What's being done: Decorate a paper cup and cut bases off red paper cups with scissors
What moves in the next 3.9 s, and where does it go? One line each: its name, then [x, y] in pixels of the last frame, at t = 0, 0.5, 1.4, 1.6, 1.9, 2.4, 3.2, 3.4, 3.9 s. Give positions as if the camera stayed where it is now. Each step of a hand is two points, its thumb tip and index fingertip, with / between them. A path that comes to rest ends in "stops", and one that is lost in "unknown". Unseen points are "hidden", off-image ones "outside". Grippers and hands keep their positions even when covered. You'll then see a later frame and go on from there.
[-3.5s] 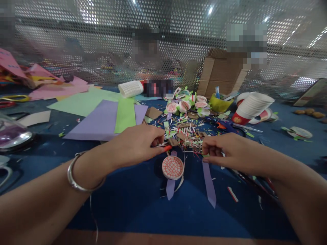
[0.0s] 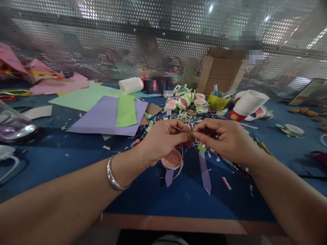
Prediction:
pink patterned cup base with purple strap: [172, 160] [172, 160] [173, 149] [182, 130] [186, 119] [181, 121] [174, 119] [176, 120] [179, 126]
blue hot glue gun: [227, 125] [227, 125] [227, 125] [227, 125] [227, 125] [227, 125] [241, 120] [253, 109] [254, 108]
small green paper cutout: [191, 135] [191, 140] [193, 166] stops
left hand: [195, 136]/[190, 133] [196, 140]/[190, 136] [181, 159]/[173, 146] [190, 145]/[184, 125] [197, 136]/[189, 109] [189, 133]/[183, 110] [181, 124]/[176, 115] [182, 118]/[178, 119] [177, 121]/[180, 123]
right hand: [196, 135]/[195, 139] [197, 139]/[195, 141] [198, 152]/[200, 154] [224, 135]/[225, 137] [275, 149]/[274, 150] [268, 147]/[269, 149] [238, 117]/[240, 123] [254, 108]/[259, 119] [257, 108]/[248, 114]

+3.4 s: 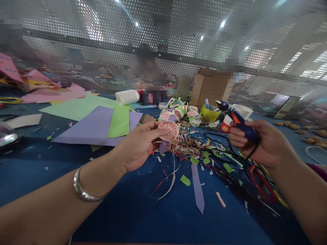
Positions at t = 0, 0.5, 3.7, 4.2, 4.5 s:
pink patterned cup base with purple strap: [168, 131] [171, 138] stops
blue hot glue gun: [239, 122] [236, 122] hidden [236, 141] [236, 141]
left hand: [173, 130]/[170, 131] [170, 132]/[172, 135] [173, 135]/[171, 139] [170, 135]/[174, 137] [171, 134]/[175, 136]
right hand: [240, 122]/[246, 132] [243, 122]/[235, 127] unknown

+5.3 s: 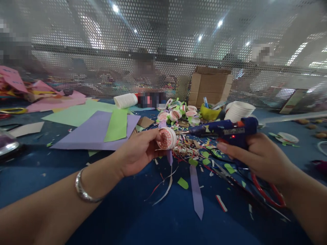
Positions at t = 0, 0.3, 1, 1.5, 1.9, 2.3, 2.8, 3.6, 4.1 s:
pink patterned cup base with purple strap: [166, 139] [164, 140] [168, 144] [168, 144] [169, 144] [171, 148] [178, 161] [182, 170] [182, 173]
blue hot glue gun: [230, 130] [233, 125] [226, 131] [221, 137] stops
small green paper cutout: [206, 154] [206, 154] [206, 154] [206, 154] [206, 154] [207, 153] [199, 162] [195, 166] [194, 170]
left hand: [166, 138]/[166, 141] [161, 132]/[163, 141] [166, 135]/[173, 143] [167, 134]/[174, 141] [167, 136]/[174, 143] [166, 133]/[172, 145] [176, 157]/[178, 159] [177, 162]/[179, 163] [176, 166]/[181, 166]
right hand: [217, 144]/[227, 155] [225, 128]/[235, 139] unknown

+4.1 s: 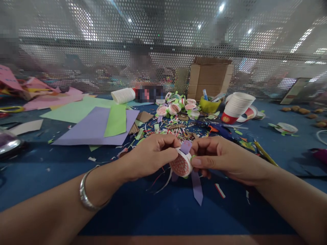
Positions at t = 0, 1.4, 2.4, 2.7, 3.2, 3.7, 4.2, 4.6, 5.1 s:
pink patterned cup base with purple strap: [181, 163] [171, 135] [171, 135] [175, 139] [174, 138] [176, 141] [178, 145] [179, 146] [175, 142]
small green paper cutout: [183, 174] [183, 174] [189, 158] [190, 154] [188, 154] [187, 152] [185, 155] [186, 158] [183, 153]
left hand: [175, 157]/[180, 157] [167, 131]/[169, 136] [168, 134]/[172, 136] [171, 139]/[176, 138] [172, 139]/[178, 136] [174, 141]/[175, 143] [176, 143]/[180, 144] [178, 145]/[179, 147] [172, 141]/[176, 141]
right hand: [190, 166]/[192, 163] [196, 155]/[197, 155] [189, 156]/[189, 159] [190, 151]/[192, 144] [190, 151]/[194, 143] [186, 154]/[195, 144] [186, 156]/[191, 146] [185, 158]/[191, 146] [187, 154]/[192, 141]

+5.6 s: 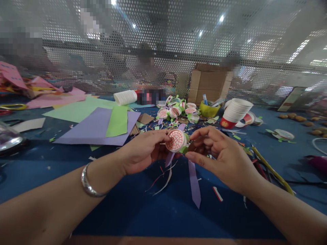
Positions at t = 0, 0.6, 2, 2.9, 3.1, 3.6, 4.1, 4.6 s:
pink patterned cup base with purple strap: [176, 141] [180, 144] [174, 145] [179, 159] [182, 159] [185, 149] [184, 144] [173, 140]
small green paper cutout: [183, 150] [190, 147] [176, 158] hidden hidden hidden hidden hidden
left hand: [174, 141]/[179, 140] [178, 143]/[183, 142] [176, 141]/[181, 134] [185, 152]/[187, 137] [187, 151]/[187, 133] [184, 141]/[185, 134] [185, 144]/[188, 142] [178, 136]/[179, 140]
right hand: [186, 153]/[191, 141] [185, 157]/[191, 141] [193, 145]/[197, 141] [185, 154]/[189, 157] [187, 154]/[191, 156] [193, 144]/[194, 148] [194, 139]/[193, 145] [211, 141]/[216, 144]

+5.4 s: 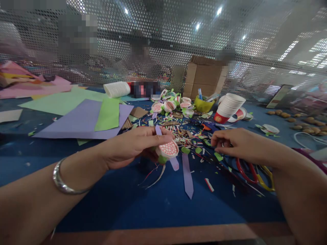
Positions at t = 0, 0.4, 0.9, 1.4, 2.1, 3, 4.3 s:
pink patterned cup base with purple strap: [167, 148] [166, 142] [167, 144] [163, 130] [169, 139] [165, 135] [164, 134]
blue hot glue gun: [211, 127] [211, 127] [213, 127] [229, 112] [228, 114] [218, 123] [217, 125]
left hand: [177, 139]/[174, 145] [172, 139]/[173, 131] [171, 143]/[175, 130] [166, 127]/[165, 127] [174, 145]/[171, 138] [171, 139]/[166, 132] [166, 138]/[163, 132]
right hand: [216, 148]/[216, 148] [216, 134]/[221, 135] [211, 132]/[216, 133] [231, 118]/[231, 117] [216, 129]/[222, 137] [210, 139]/[200, 134] [211, 139]/[211, 148]

